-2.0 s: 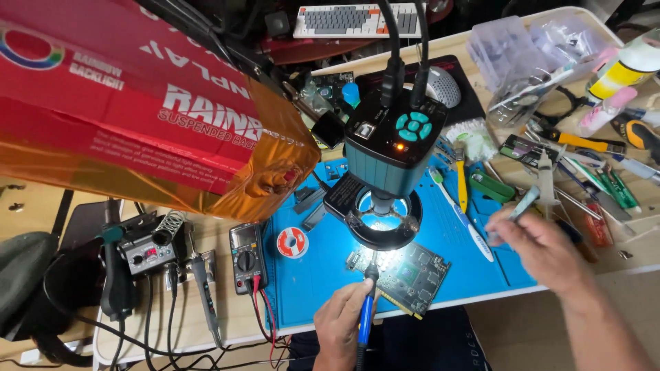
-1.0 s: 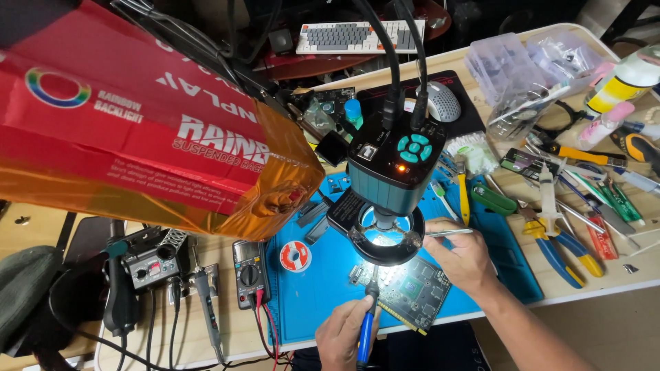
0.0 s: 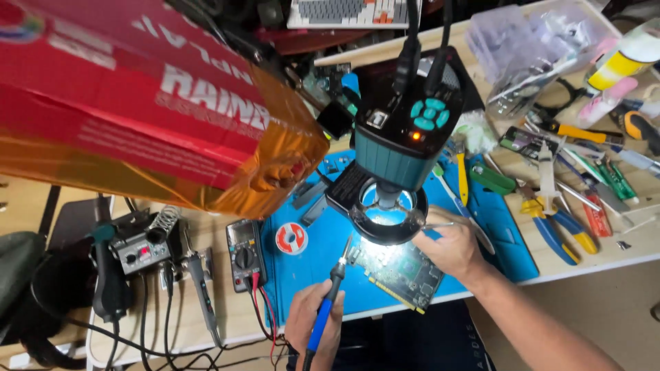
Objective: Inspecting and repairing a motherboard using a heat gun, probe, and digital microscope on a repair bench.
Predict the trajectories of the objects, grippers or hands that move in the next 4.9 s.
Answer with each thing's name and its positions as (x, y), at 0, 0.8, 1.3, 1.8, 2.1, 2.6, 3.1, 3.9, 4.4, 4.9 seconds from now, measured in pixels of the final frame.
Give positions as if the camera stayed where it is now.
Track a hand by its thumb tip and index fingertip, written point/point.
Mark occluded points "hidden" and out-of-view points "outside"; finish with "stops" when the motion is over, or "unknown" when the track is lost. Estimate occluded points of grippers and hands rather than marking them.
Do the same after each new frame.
blue-handled soldering iron: (330, 295) (331, 292) (331, 290) (331, 291) (331, 291) (329, 292) (326, 300) (410, 345) (460, 362) (467, 279)
metal tweezers with blue grip: (433, 228) (429, 233) (424, 235) (423, 235) (424, 237) (450, 222) (460, 210) (476, 190) stops
left hand: (344, 295)/(328, 282) (343, 297)/(326, 282) (342, 297)/(327, 284) (342, 298)/(327, 283) (343, 297)/(327, 284) (341, 298)/(327, 285) (337, 305)/(323, 294) outside/(413, 329) outside/(461, 358) (360, 262)/(348, 243)
right hand: (417, 220)/(439, 242) (411, 227)/(429, 244) (405, 228)/(420, 242) (404, 229)/(418, 242) (405, 229)/(424, 246) (424, 219)/(425, 213) (468, 198)/(481, 180) outside/(413, 362) outside/(475, 365) (454, 299)/(459, 276)

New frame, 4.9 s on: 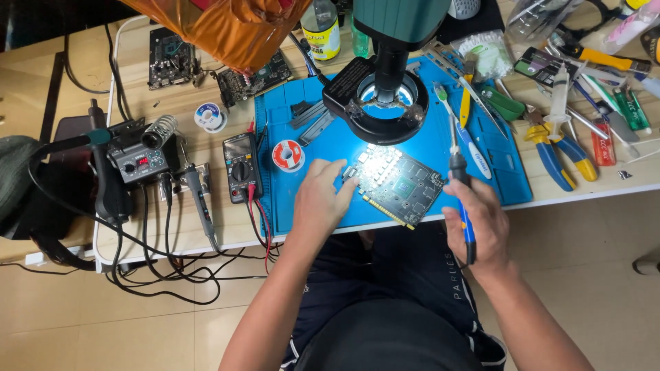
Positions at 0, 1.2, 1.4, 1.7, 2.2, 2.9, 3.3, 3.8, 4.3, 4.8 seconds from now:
blue-handled soldering iron: (461, 191) (458, 177) (459, 180) (460, 182) (452, 185) (449, 187) (448, 188) (456, 188) (454, 207) (438, 211)
graphics card circuit board: (397, 184) (389, 160) (392, 156) (405, 135) (427, 119) (440, 121) stops
graphics card circuit board: (254, 78) (254, 78) (254, 78) hidden hidden hidden hidden (272, 73) (382, 187) (395, 185)
left hand: (356, 180)/(346, 163) (340, 157)/(336, 143) (345, 155)/(341, 142) (358, 142)/(355, 135) (386, 122)/(384, 122) (260, 90)/(261, 97) (232, 91)/(232, 99) (221, 128)/(220, 137) (334, 191)/(322, 196) (351, 175)/(351, 167)
right hand: (445, 211)/(453, 187) (442, 196)/(450, 177) (447, 197)/(445, 187) (446, 198)/(446, 184) (436, 200)/(437, 188) (435, 195)/(434, 189) (433, 195)/(432, 191) (440, 198)/(440, 192) (429, 232)/(438, 210) (417, 226)/(422, 212)

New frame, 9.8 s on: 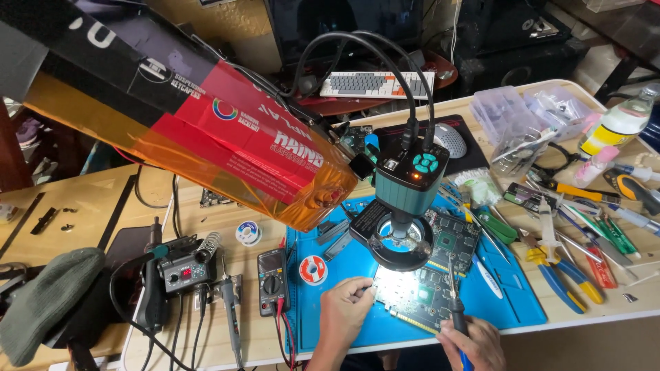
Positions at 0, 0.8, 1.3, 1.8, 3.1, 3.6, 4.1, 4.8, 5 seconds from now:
blue-handled soldering iron: (459, 324) (458, 329) (434, 345) (421, 354) (369, 311) (366, 310) (369, 309) stops
translucent flux syringe: (547, 223) (547, 223) (547, 223) (547, 223) (491, 274) (429, 297) (428, 304) stops
left hand: (374, 289)/(374, 280) (373, 292)/(374, 285) (415, 352)/(413, 342) outside/(423, 368) (366, 330)/(368, 324) (366, 330)/(367, 322) (369, 330)/(372, 322) stops
right hand: (435, 339)/(445, 327) (436, 343)/(444, 332) (435, 365)/(423, 333) (437, 365)/(436, 338) (525, 315)/(519, 286) (465, 323)/(445, 306) (457, 328)/(439, 310) (458, 322)/(440, 302) (457, 322)/(442, 304)

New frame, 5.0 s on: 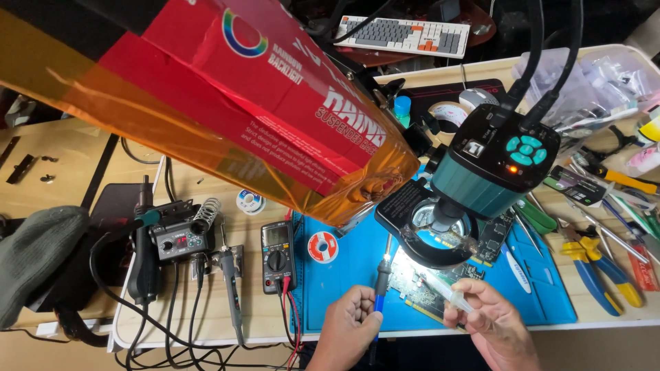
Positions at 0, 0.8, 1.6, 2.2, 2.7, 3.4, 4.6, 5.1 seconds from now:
blue-handled soldering iron: (382, 289) (383, 289) (383, 288) (382, 289) (383, 288) (383, 288) (376, 310) (399, 331)
translucent flux syringe: (445, 290) (448, 293) (447, 293) (447, 293) (447, 293) (447, 293) (599, 238) (609, 219)
left hand: (379, 312)/(381, 307) (381, 313)/(384, 307) (381, 312)/(383, 306) (381, 313)/(383, 306) (380, 313)/(383, 305) (380, 312)/(383, 305) (372, 336)/(375, 322) (394, 364)/(398, 349)
right hand: (473, 310)/(454, 287) (472, 312)/(456, 289) (473, 310)/(457, 289) (473, 311)/(457, 289) (471, 311)/(456, 290) (470, 312)/(456, 290) (566, 275)/(579, 255) (598, 252)/(597, 231)

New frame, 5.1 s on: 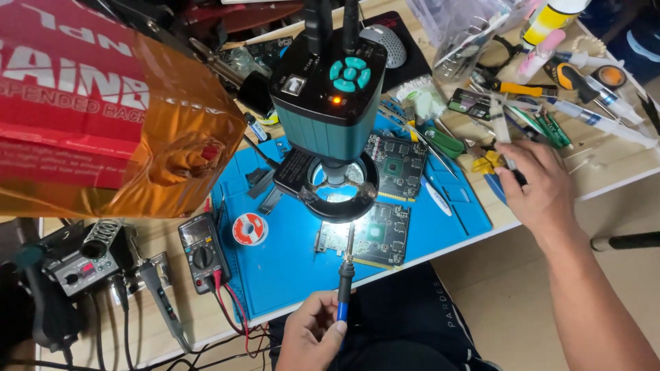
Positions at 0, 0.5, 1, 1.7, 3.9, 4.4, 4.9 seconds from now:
blue-handled soldering iron: (344, 291) (369, 300) (400, 290) (428, 270) outside outside (281, 367)
translucent flux syringe: (502, 134) (493, 159) stops
black heat gun handpiece: (46, 297) (46, 297) (46, 297) (46, 297) hidden hidden (284, 323)
left hand: (345, 322)/(347, 307) (370, 328)/(371, 316) (404, 329)/(400, 309) outside unknown
right hand: (503, 166)/(499, 146) (518, 187)/(501, 181) unknown

